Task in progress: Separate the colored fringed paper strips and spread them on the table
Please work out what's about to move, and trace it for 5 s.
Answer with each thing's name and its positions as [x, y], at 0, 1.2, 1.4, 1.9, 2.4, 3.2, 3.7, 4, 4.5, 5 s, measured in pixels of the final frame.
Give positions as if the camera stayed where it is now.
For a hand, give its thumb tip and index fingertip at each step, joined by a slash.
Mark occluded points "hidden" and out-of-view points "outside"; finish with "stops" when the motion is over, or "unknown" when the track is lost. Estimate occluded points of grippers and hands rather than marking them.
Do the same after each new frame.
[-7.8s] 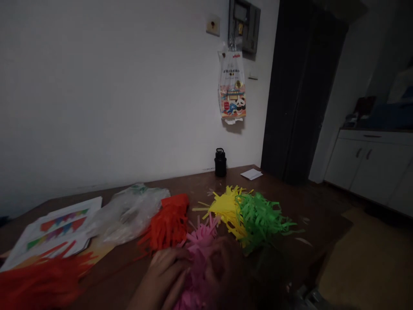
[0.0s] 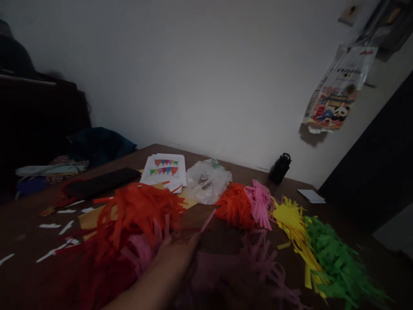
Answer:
pink fringed paper sheet: [213, 269] [216, 273] [215, 276] [219, 276] [217, 274] [218, 271] [218, 270] [214, 267] [214, 269] [218, 271]
left hand: [186, 260]/[203, 238] [205, 261]/[203, 270] [193, 262]/[200, 260] [215, 263]/[211, 270] [212, 268]/[214, 274] [208, 269]/[200, 275] [212, 270]/[203, 276] [212, 270]/[203, 274] [219, 270]/[210, 271] [211, 275]/[205, 277]
right hand: [216, 299]/[214, 281] [243, 276]/[236, 280] [243, 273]/[238, 281] [241, 272]/[236, 278] [226, 275]/[222, 282] [236, 274]/[230, 276] [233, 274]/[231, 282] [223, 279]/[222, 280] [217, 287]/[217, 268] unknown

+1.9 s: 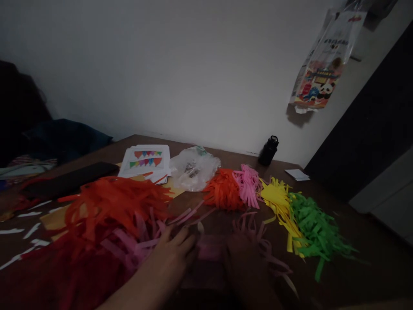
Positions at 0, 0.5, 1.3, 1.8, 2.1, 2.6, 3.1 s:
pink fringed paper sheet: [208, 256] [204, 254] [207, 251] [207, 251] [203, 248] [202, 250] [207, 251]
left hand: [202, 246]/[199, 252] [198, 251]/[201, 255] [197, 251]/[190, 257] [201, 251]/[192, 258] [201, 251]/[192, 256] [206, 251]/[198, 253] [201, 255]/[194, 258]
right hand: [229, 249]/[225, 255] [213, 254]/[210, 261] [224, 252]/[219, 254] [221, 252]/[220, 259] [212, 257]/[211, 258] [205, 266]/[204, 249] unknown

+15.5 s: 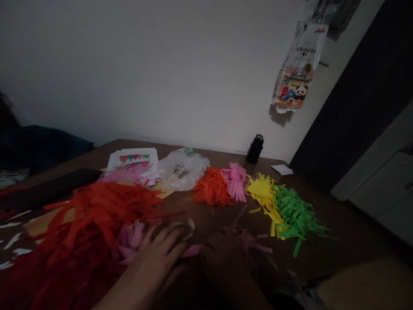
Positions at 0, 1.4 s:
pink fringed paper sheet: [192, 251] [192, 268]
left hand: [182, 250]/[188, 245] [180, 268]/[183, 279]
right hand: [199, 252]/[202, 260] [202, 266]/[204, 269]

